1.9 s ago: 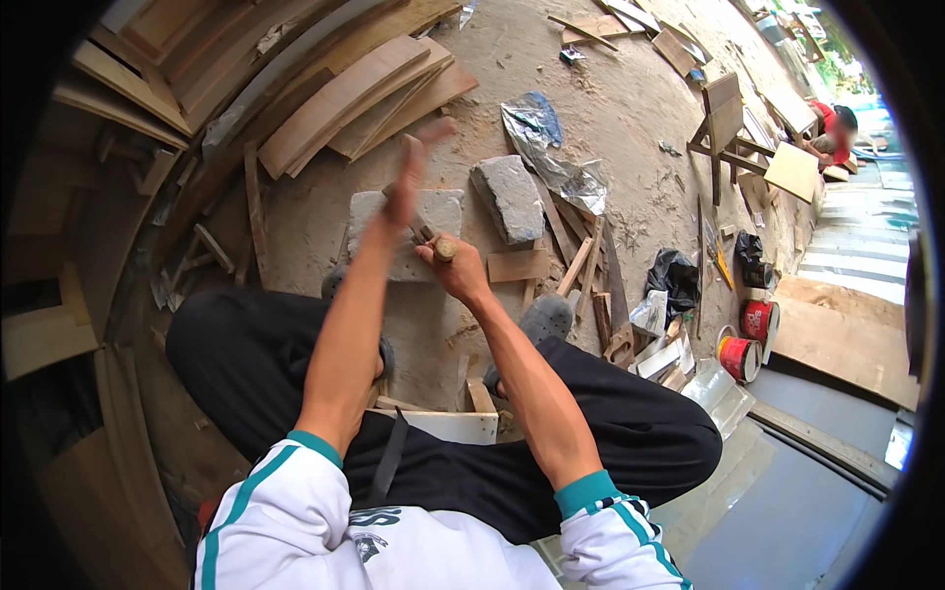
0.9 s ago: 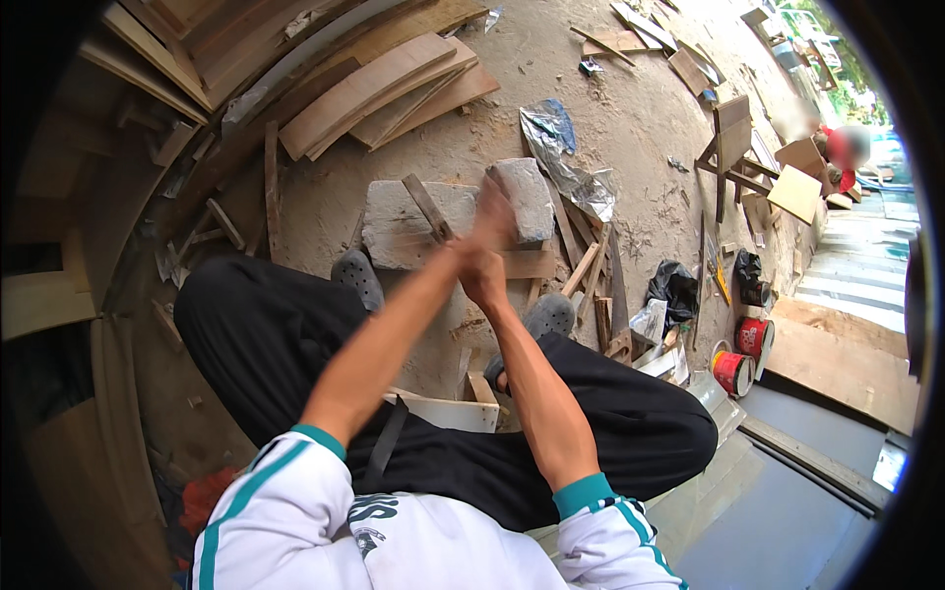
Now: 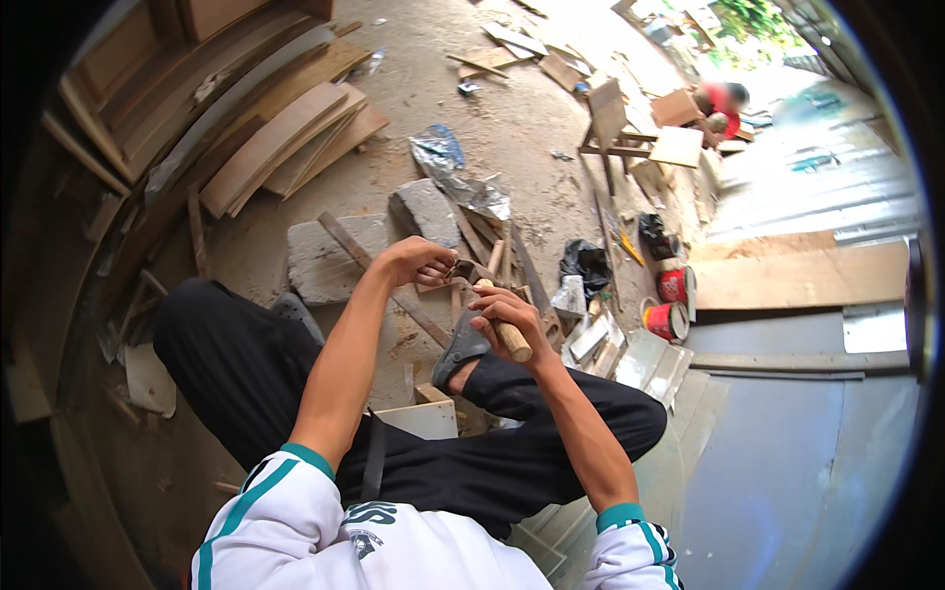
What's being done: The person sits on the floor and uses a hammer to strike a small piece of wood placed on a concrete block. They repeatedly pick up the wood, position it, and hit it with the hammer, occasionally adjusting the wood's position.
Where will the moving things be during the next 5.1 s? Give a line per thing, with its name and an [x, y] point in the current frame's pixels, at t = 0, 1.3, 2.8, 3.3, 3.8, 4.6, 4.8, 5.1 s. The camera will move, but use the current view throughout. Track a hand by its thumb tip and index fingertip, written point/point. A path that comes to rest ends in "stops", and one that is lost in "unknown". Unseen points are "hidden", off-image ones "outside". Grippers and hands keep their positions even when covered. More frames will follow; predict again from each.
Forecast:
claw hammer with wooden handle: [492, 305] [557, 291] [540, 309] [416, 318] [366, 343] [358, 315] [357, 311] [364, 309]
long dark wooden strip: [387, 283] [396, 301] [410, 238] [338, 230] [295, 283] [186, 276] [183, 272] [201, 247]
left hand: [457, 249]/[452, 265] [438, 310]/[435, 322] [400, 218]/[403, 220] [319, 217]/[341, 215] [311, 276]/[298, 279] [194, 321]/[173, 316] [174, 316]/[164, 317] [194, 301]/[187, 301]
right hand: [473, 323]/[484, 320] [546, 284]/[546, 289] [519, 304]/[520, 299] [388, 333]/[413, 327] [343, 357]/[365, 349] [339, 327]/[358, 323] [338, 323]/[357, 321] [343, 318]/[366, 317]

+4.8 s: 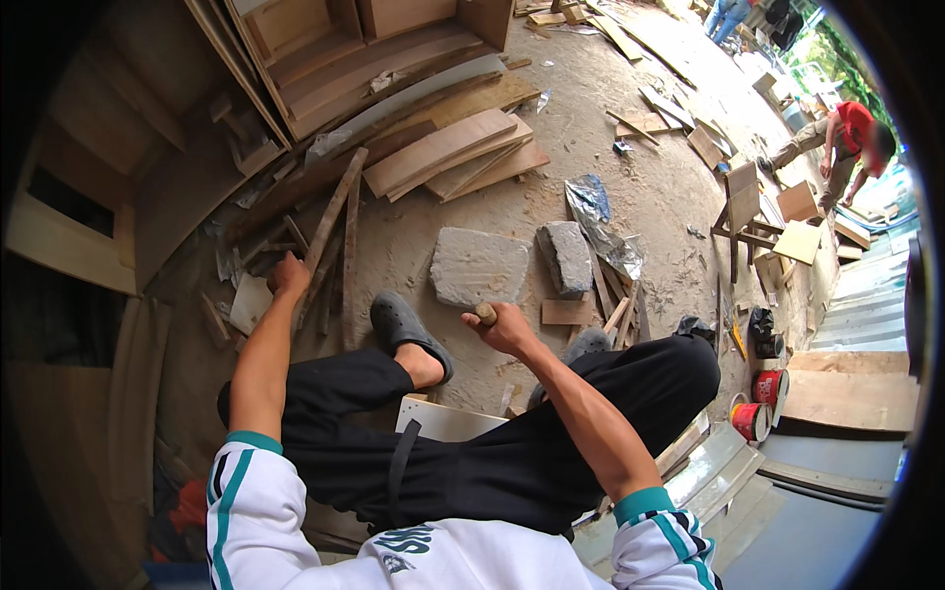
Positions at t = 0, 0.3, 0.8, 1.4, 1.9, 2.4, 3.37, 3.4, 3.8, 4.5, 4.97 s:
claw hammer with wooden handle: [484, 314] [491, 314] [575, 357] [575, 372] [564, 354] [559, 354] [566, 365] [563, 362] [566, 362] [600, 385] [601, 382]
long dark wooden strip: [328, 229] [357, 211] [357, 211] [357, 211] [357, 211] [357, 211] [357, 211] [357, 211] [357, 211] [357, 211] hidden
left hand: [305, 262]/[294, 260] [329, 257]/[322, 255] [484, 277]/[470, 269] [477, 314]/[466, 277] [467, 300]/[449, 259] [477, 312]/[503, 290] [490, 276]/[493, 262] [494, 275]/[493, 264] [535, 310]/[512, 308] [540, 332]/[536, 309] [550, 334]/[547, 304]
right hand: [464, 318]/[481, 323] [471, 315]/[490, 323] [559, 355]/[566, 354] [563, 363]/[566, 373] [565, 345]/[560, 351] [561, 355]/[566, 353] [569, 371]/[580, 375] [568, 370]/[578, 374] [563, 367]/[576, 372] [602, 390]/[605, 396] [604, 389]/[606, 395]

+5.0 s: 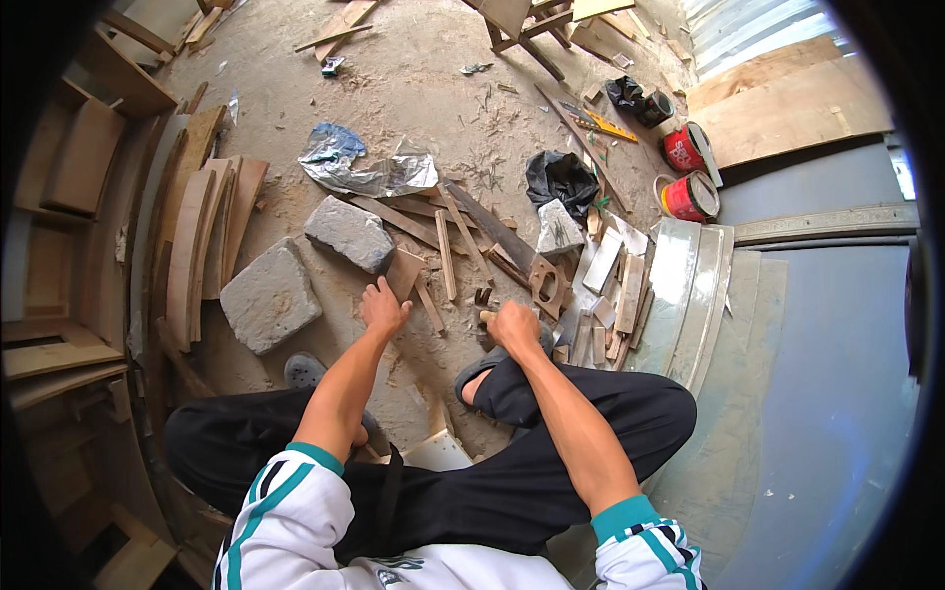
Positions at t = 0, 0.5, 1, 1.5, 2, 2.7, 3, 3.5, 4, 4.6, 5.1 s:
short pale wooden stick: [446, 255] [446, 255] [448, 247] [456, 251] [443, 253] [433, 261] [432, 260] [409, 267] [403, 246] [450, 217] [443, 220]
thin weathered wooden stick: [465, 233] [465, 233] [463, 230] [462, 228] [443, 230] [441, 241] [436, 247] [409, 259] [419, 271] [466, 294] [466, 294]
left hand: [409, 306]/[383, 282] [447, 259]/[426, 253] [475, 247]/[434, 227] [466, 247]/[444, 239] [456, 240]/[432, 238] [444, 246]/[445, 247] [438, 252]/[452, 254] [414, 251]/[414, 252] [402, 232]/[386, 240] [426, 271]/[417, 259] [442, 242]/[451, 214]

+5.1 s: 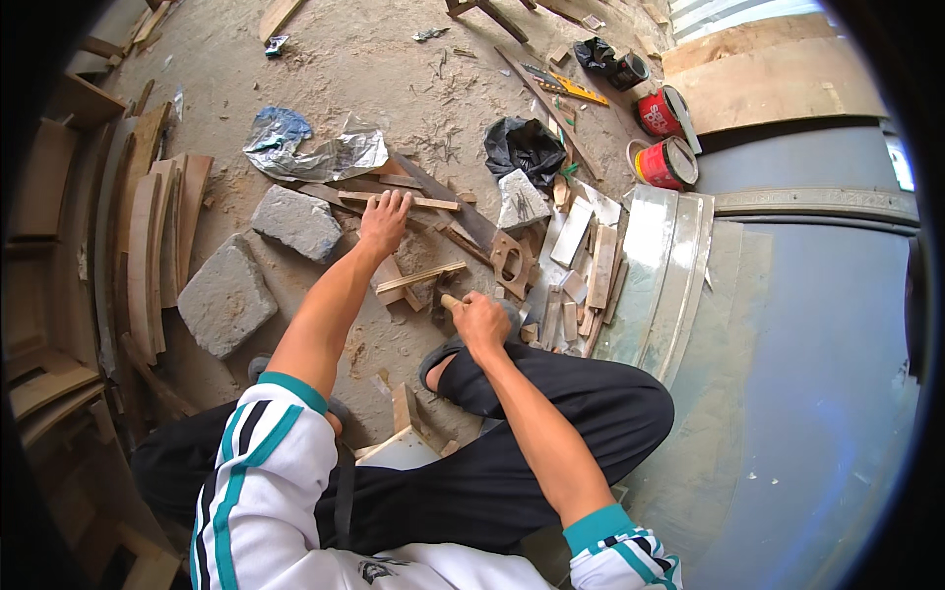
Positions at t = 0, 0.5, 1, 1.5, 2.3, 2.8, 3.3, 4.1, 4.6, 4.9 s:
claw hammer with wooden handle: [450, 302] [452, 300] [466, 293] [451, 303] [444, 305] [410, 272] [361, 281] [331, 279] [319, 278] [325, 292]
short pale wooden stick: [399, 199] [383, 235] [292, 286] [281, 306] [296, 271] [296, 286] [266, 298] [262, 309] [245, 315] [247, 317]
left hand: [399, 222]/[407, 192] [381, 237]/[384, 224] [309, 291]/[300, 271] [291, 304]/[287, 290] [298, 281]/[296, 275] [319, 277]/[304, 270] [282, 292]/[274, 282] [281, 297]/[279, 277] [250, 276]/[234, 261] [252, 274]/[230, 259]
right hand: [459, 305]/[467, 303] [467, 299]/[475, 297] [467, 296]/[474, 304] [459, 321]/[466, 319] [446, 313]/[455, 324] [426, 283]/[433, 298] [373, 304]/[378, 311] [331, 308]/[345, 312] [316, 311]/[332, 312] [322, 318]/[338, 323]

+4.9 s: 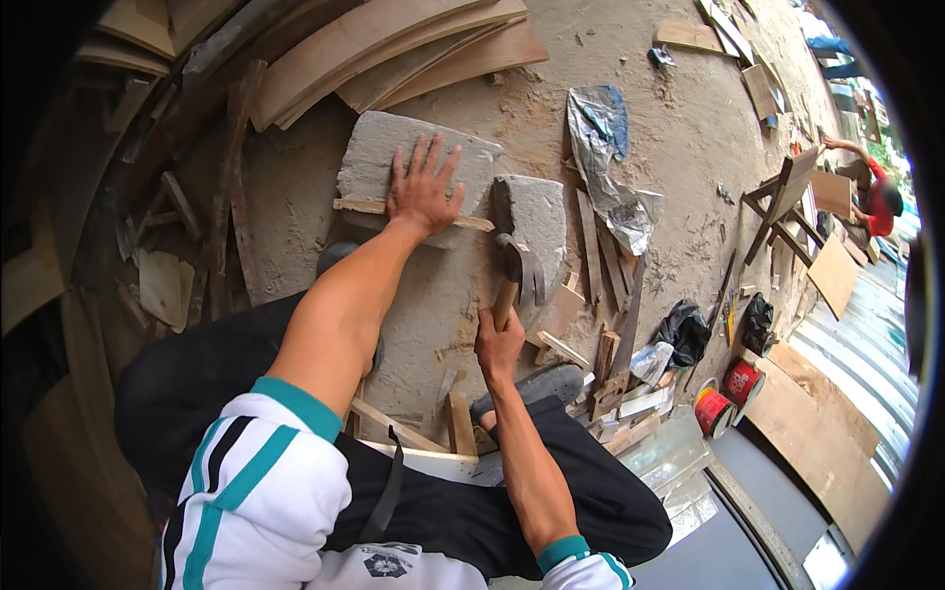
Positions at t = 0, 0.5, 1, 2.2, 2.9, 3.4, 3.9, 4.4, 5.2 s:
claw hammer with wooden handle: [511, 288] [510, 300] [496, 271] [571, 375] [546, 372] [533, 356] [521, 346] [514, 291] [511, 281]
short pale wooden stick: [413, 214] [413, 214] [413, 214] [417, 207] [449, 201] [425, 211] [408, 209] stops
right hand: [486, 303]/[491, 320] [476, 305]/[477, 316] [471, 295]/[475, 309] [534, 398]/[529, 417] [513, 395]/[511, 412] [501, 382]/[504, 400] [492, 375]/[497, 393] [483, 313]/[489, 321] [480, 292]/[488, 306]

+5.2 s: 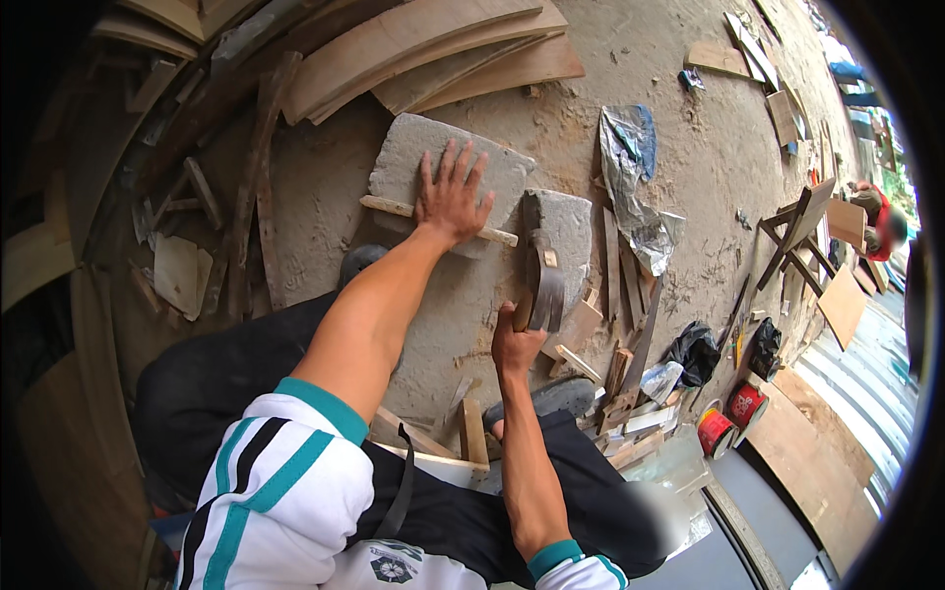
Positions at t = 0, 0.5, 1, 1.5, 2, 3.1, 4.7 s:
claw hammer with wooden handle: [534, 295] [503, 299] [492, 277] [483, 290] [484, 287] [535, 286] [595, 506]
short pale wooden stick: [439, 220] [440, 221] [437, 219] [437, 218] [437, 220] [438, 218] [631, 395]
left hand: [490, 195]/[484, 153] [488, 195]/[484, 155] [483, 195]/[481, 154] [480, 194]/[481, 156] [479, 193]/[479, 155] [484, 193]/[482, 157] [627, 427]/[611, 364]
right hand: [503, 304]/[510, 318] [494, 314]/[501, 316] [485, 307]/[495, 314] [486, 314]/[496, 319] [482, 298]/[491, 321] [523, 300]/[510, 320] [593, 533]/[573, 524]

